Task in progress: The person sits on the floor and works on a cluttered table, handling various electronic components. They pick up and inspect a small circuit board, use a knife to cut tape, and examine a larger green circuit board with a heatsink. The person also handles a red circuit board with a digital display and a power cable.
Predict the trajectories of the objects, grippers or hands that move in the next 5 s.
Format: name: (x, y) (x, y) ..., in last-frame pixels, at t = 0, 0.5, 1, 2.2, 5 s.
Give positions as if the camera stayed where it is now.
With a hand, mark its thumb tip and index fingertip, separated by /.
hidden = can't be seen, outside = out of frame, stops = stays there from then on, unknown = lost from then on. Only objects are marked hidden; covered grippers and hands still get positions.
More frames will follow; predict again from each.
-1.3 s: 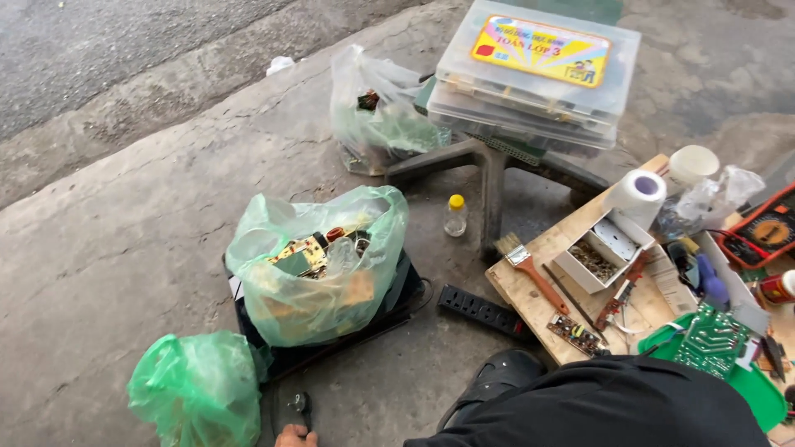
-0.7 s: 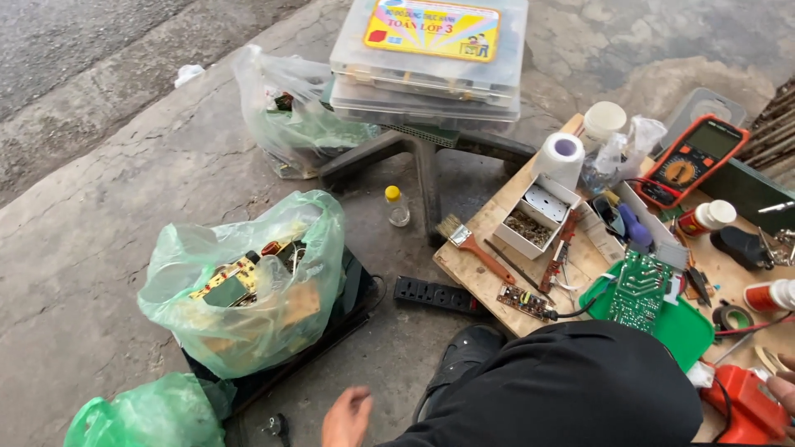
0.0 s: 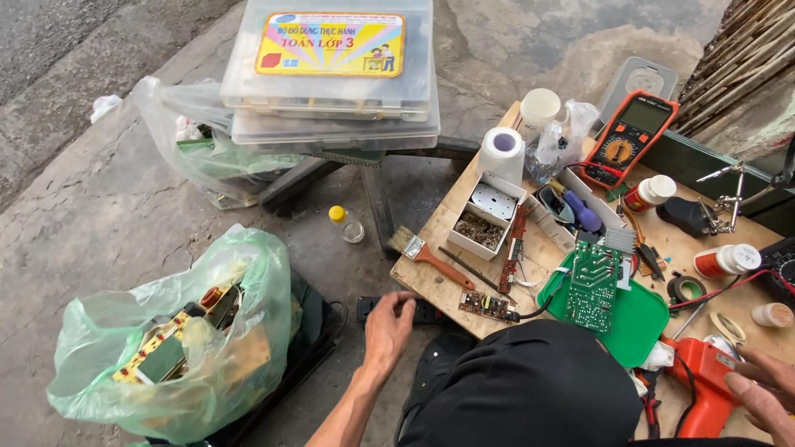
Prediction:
paintbrush with orange-brown handle: (429, 257) (426, 252) (451, 253) (473, 267) hidden
left hand: (412, 302)/(415, 299) (405, 238)/(407, 248) (416, 229)/(423, 241) (441, 237)/(449, 237) (551, 326)/(516, 312)
right hand: (729, 377)/(739, 346) (719, 370)/(727, 341) (580, 294)/(570, 279) (484, 300)/(487, 259) unknown

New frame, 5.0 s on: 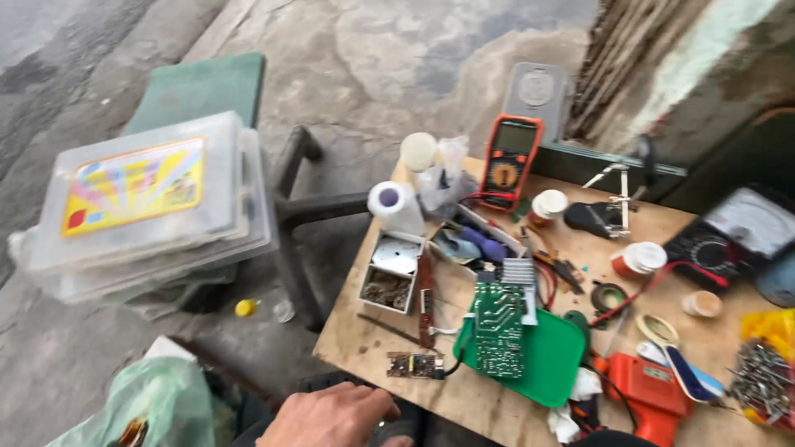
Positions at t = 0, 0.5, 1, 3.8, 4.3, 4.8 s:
left hand: (411, 437)/(389, 416) outside/(427, 417) (261, 364)/(268, 349) outside outside outside

